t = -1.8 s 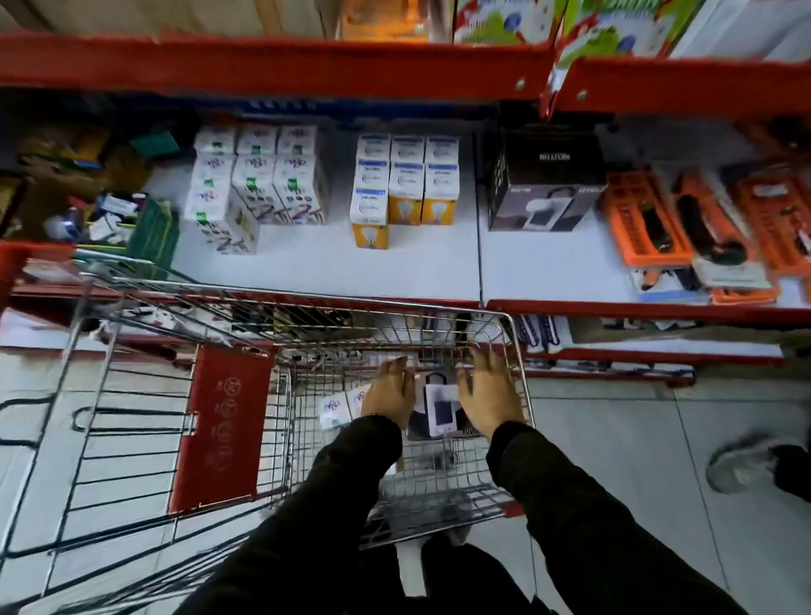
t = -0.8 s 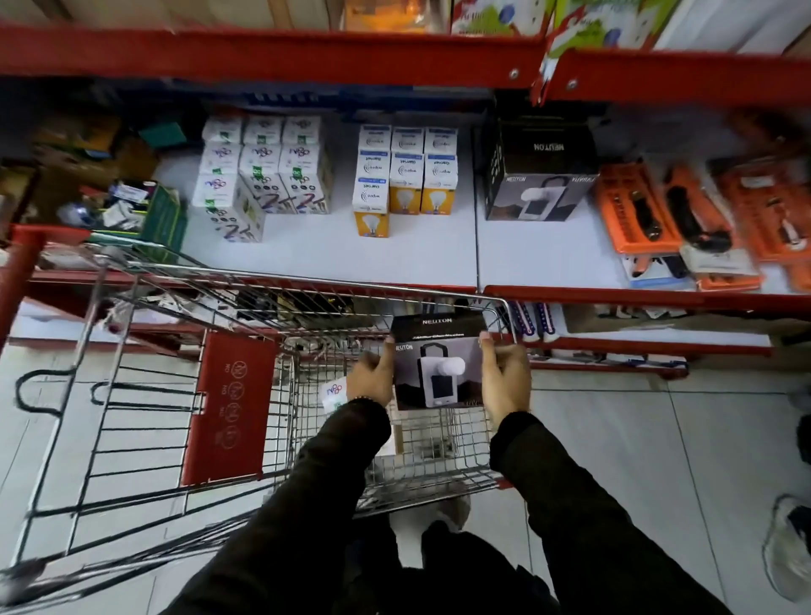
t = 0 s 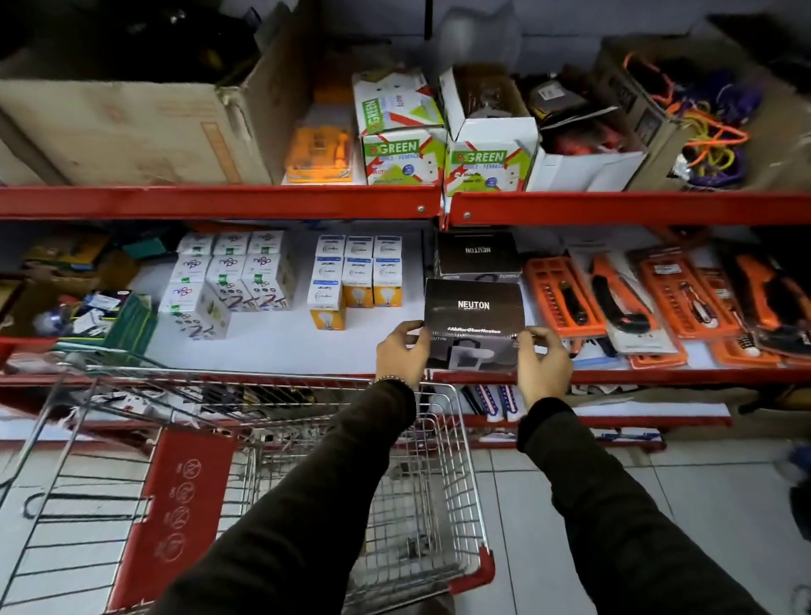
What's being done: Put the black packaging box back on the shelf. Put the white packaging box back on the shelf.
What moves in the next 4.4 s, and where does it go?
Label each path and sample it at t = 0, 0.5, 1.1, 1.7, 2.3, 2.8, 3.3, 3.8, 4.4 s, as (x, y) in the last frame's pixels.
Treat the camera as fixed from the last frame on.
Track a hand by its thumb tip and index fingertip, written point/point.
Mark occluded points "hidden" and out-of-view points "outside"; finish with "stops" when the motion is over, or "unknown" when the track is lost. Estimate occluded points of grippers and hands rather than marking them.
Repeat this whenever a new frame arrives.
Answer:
black Neuton box: (474, 325) (483, 320) (497, 316) stops
white Nippo bulb box: (289, 489) (289, 489) (289, 489) (295, 483) (294, 482) (254, 447) (191, 411) (211, 563) (241, 565)
white Nippo bulb box: hidden hidden hidden (317, 476) (318, 477) (289, 439) (247, 351) (251, 389) (302, 490)
left hand: (425, 329)/(426, 326) (445, 328)/(439, 322) (390, 385)/(391, 357) (296, 492)/(293, 454) (278, 501)/(288, 469) (247, 463)/(255, 417) (200, 365)/(218, 351) (215, 451)/(225, 426) (246, 577)/(250, 540)
right hand: (524, 335)/(523, 334) (532, 329)/(531, 324) (433, 377)/(439, 353) (326, 481)/(321, 448) (329, 493)/(319, 456) (272, 470)/(292, 415) (238, 383)/(247, 325) (240, 419)/(252, 361) (293, 519)/(301, 461)

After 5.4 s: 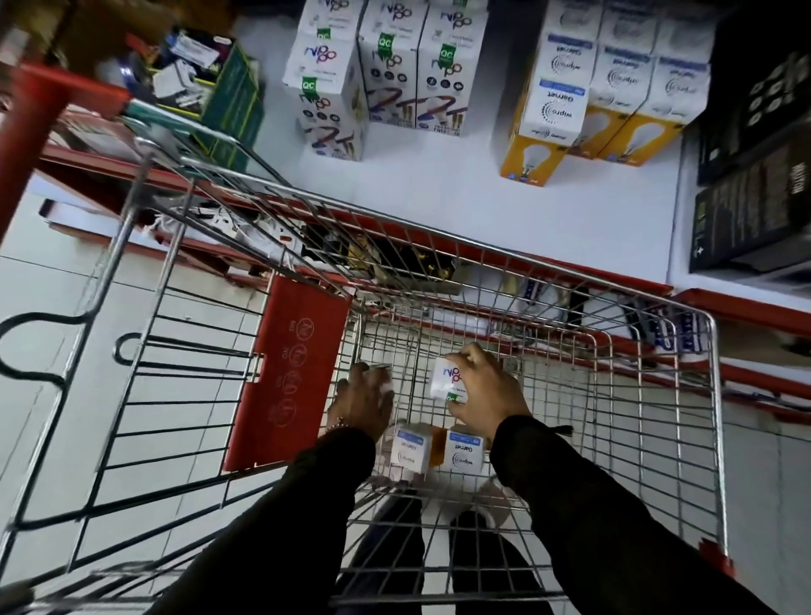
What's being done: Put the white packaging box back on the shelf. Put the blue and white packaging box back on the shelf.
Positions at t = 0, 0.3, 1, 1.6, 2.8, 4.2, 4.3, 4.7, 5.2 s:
white Nippo bulb box: (380, 391) (394, 390) (409, 372) (361, 165) (382, 126) (372, 123) stops
white Nippo bulb box: (450, 380) (443, 382) (455, 369) (455, 213) (440, 145) (434, 133) stops
blue and white bulb box: (411, 449) (411, 449) (411, 449) (411, 449) (411, 449) (438, 427) (439, 412) (490, 372) (666, 215)
blue and white bulb box: (464, 453) (464, 453) (464, 453) (464, 453) (464, 453) (475, 442) (484, 431) (556, 387) (765, 245)
left hand: (389, 391)/(382, 373) (387, 421)/(392, 370) (406, 394)/(406, 334) (371, 224)/(359, 108) (368, 154)/(380, 82) (427, 449)/(437, 404) (430, 435)/(440, 391) (481, 393)/(486, 342) (670, 259)/(672, 162)
right hand: (448, 404)/(450, 355) (449, 402)/(442, 356) (444, 419)/(453, 344) (434, 270)/(460, 150) (452, 171)/(453, 112) (470, 468)/(476, 420) (479, 459)/(486, 408) (528, 433)/(551, 361) (726, 300)/(768, 201)

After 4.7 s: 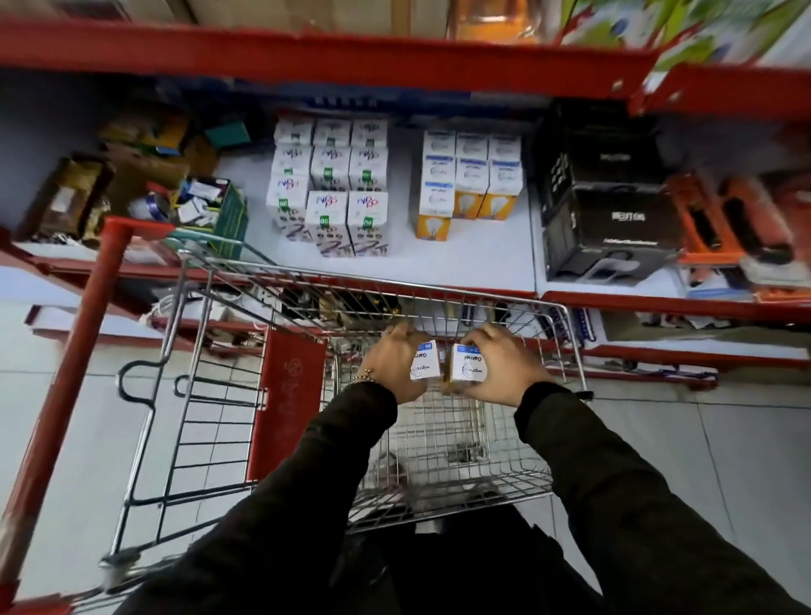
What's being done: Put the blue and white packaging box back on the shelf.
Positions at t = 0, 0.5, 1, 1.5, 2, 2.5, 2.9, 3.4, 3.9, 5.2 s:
white Nippo bulb box: (328, 221) (328, 221) (328, 221) (328, 221) (328, 221) (328, 221) (328, 221) (326, 205) (326, 197) (353, 194)
white Nippo bulb box: (367, 221) (367, 221) (367, 221) (367, 221) (367, 221) (367, 221) (367, 221) (366, 205) (364, 194) (389, 198)
blue and white bulb box: (426, 361) (488, 250) (492, 218) (487, 215) (474, 212) stops
blue and white bulb box: (468, 363) (541, 258) (517, 220) (514, 226) (510, 210) stops
left hand: (422, 376)/(422, 344) (491, 273)/(482, 226) (469, 220)/(482, 198) (479, 219)/(454, 227) (475, 207)/(475, 233) (467, 197)/(465, 224) (390, 218)/(399, 248) (331, 229)/(303, 222) (334, 209)/(317, 222) (579, 237)/(578, 220)
right hand: (454, 393)/(463, 348) (521, 289)/(533, 238) (521, 237)/(511, 194) (520, 222)/(530, 231) (509, 216)/(506, 223) (509, 205)/(497, 227) (466, 224)/(465, 239) (368, 207)/(367, 223) (367, 197)/(370, 217) (647, 244)/(644, 254)

